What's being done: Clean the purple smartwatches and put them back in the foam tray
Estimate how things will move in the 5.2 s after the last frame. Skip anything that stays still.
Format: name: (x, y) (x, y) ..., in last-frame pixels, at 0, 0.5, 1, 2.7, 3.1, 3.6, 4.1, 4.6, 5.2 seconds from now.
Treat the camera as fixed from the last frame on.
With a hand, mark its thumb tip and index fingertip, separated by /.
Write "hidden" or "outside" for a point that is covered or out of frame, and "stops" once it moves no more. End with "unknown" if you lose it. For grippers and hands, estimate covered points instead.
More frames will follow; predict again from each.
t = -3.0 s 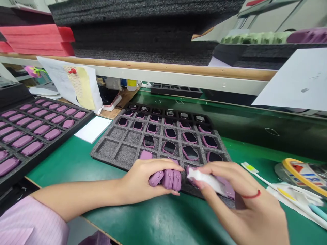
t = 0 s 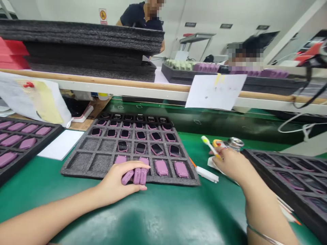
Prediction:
bunch of three purple smartwatches: (136, 176) (135, 175) (136, 176) (138, 182) (137, 182) (137, 185) (131, 175) (135, 178) (128, 173)
white and yellow toothbrush: (217, 154) (169, 156) (165, 170) (207, 154) (204, 162) stops
left hand: (144, 187)/(148, 168) (146, 191)/(148, 170) (147, 193)/(150, 172) (143, 189)/(149, 171) (151, 198)/(149, 170) (149, 195)/(153, 170) (147, 182)/(145, 166) (147, 184)/(144, 168) (144, 178)/(141, 167)
right hand: (212, 154)/(208, 154) (160, 162)/(164, 168) (158, 161)/(163, 169) (195, 149)/(202, 157) (162, 164)/(159, 165) (144, 185)/(150, 194) (142, 174)/(145, 185) (140, 173)/(147, 182) (144, 173)/(145, 180)

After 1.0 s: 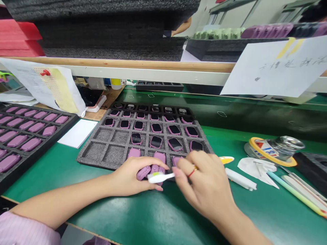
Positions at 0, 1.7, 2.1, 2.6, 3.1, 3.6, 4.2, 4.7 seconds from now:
bunch of three purple smartwatches: (152, 172) (155, 179) (154, 180) (154, 183) (148, 171) (151, 175) (144, 168) (144, 166)
white and yellow toothbrush: (189, 170) (245, 154) (240, 163) stops
left hand: (165, 192)/(168, 169) (161, 188)/(169, 169) (171, 200)/(169, 168) (168, 196)/(174, 169) (166, 181)/(163, 162) (166, 182)/(161, 164) (162, 176)/(158, 162) (155, 174)/(160, 155)
right hand: (180, 159)/(184, 167) (226, 147)/(235, 157) (187, 163)/(182, 164) (163, 186)/(170, 196) (162, 173)/(163, 184) (159, 172)/(165, 180) (164, 172)/(163, 178) (235, 173)/(229, 170)

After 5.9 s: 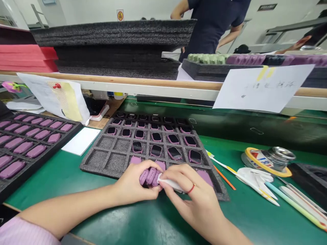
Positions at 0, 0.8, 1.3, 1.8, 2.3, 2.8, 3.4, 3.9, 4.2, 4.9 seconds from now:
bunch of three purple smartwatches: (151, 177) (151, 176) (151, 177) (152, 178) (153, 182) (154, 181) (155, 182) (155, 184) (157, 185) (160, 189)
folded white wipe: (171, 183) (169, 180) (169, 176) (174, 177) (182, 176) (173, 195) (184, 180) (190, 167) (186, 166) (191, 166)
left hand: (159, 188)/(162, 174) (159, 189)/(161, 175) (159, 189)/(161, 175) (160, 190)/(162, 175) (163, 192)/(163, 175) (162, 192)/(163, 175) (165, 191)/(164, 175) (168, 197)/(165, 176) (172, 204)/(163, 166) (177, 209)/(164, 162)
right hand: (166, 178)/(162, 176) (164, 178)/(159, 177) (164, 178)/(160, 178) (170, 175)/(166, 175) (175, 173)/(174, 171) (166, 182)/(165, 185) (176, 172)/(176, 175) (182, 165)/(183, 158) (157, 193)/(160, 173) (150, 192)/(155, 176)

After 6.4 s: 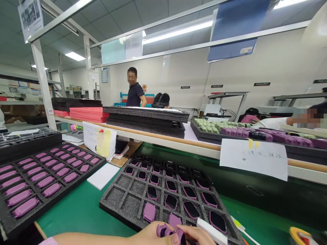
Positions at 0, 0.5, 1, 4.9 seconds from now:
bunch of three purple smartwatches: (170, 233) outside (164, 225) hidden
left hand: (179, 237)/outside (174, 223)/(178, 242) outside/(178, 227) unknown

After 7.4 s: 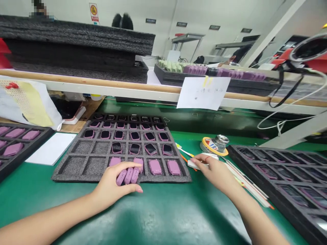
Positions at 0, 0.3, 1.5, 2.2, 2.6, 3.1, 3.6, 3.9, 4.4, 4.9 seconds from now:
bunch of three purple smartwatches: (128, 176) (129, 178) (127, 173) (131, 181) (134, 187) (138, 191) (145, 188) (144, 184) (141, 181) (142, 181)
crumpled white cloth: (212, 157) (199, 161) (136, 180) (195, 151) (191, 159) stops
left hand: (141, 189)/(140, 168) (143, 192)/(139, 171) (138, 180)/(137, 166) (148, 194)/(144, 171) (153, 204)/(147, 176) (154, 203)/(150, 179) (155, 224)/(141, 154) (153, 206)/(156, 183) (150, 204)/(154, 177) (142, 181)/(154, 179)

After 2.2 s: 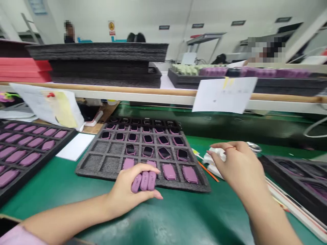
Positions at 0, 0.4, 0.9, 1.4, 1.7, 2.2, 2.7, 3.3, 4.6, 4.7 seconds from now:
bunch of three purple smartwatches: (144, 181) (147, 187) (150, 191) (158, 189) (157, 185) (154, 183) (155, 182) (156, 186) (152, 192) (153, 192)
crumpled white cloth: (215, 157) (210, 166) stops
left hand: (161, 196)/(157, 173) (166, 207)/(161, 178) (167, 206)/(163, 181) (168, 228)/(154, 156) (166, 208)/(169, 186) (163, 206)/(168, 180) (155, 181)/(167, 183) (148, 166)/(161, 178) (163, 200)/(168, 187) (160, 198)/(166, 179)
right hand: (205, 144)/(206, 149) (164, 166)/(148, 161) (149, 184)/(145, 164) (144, 198)/(159, 152) (146, 192)/(160, 150) (144, 193)/(157, 148) (143, 191)/(158, 148) (145, 193)/(157, 151) (146, 201)/(147, 157) (142, 199)/(151, 153)

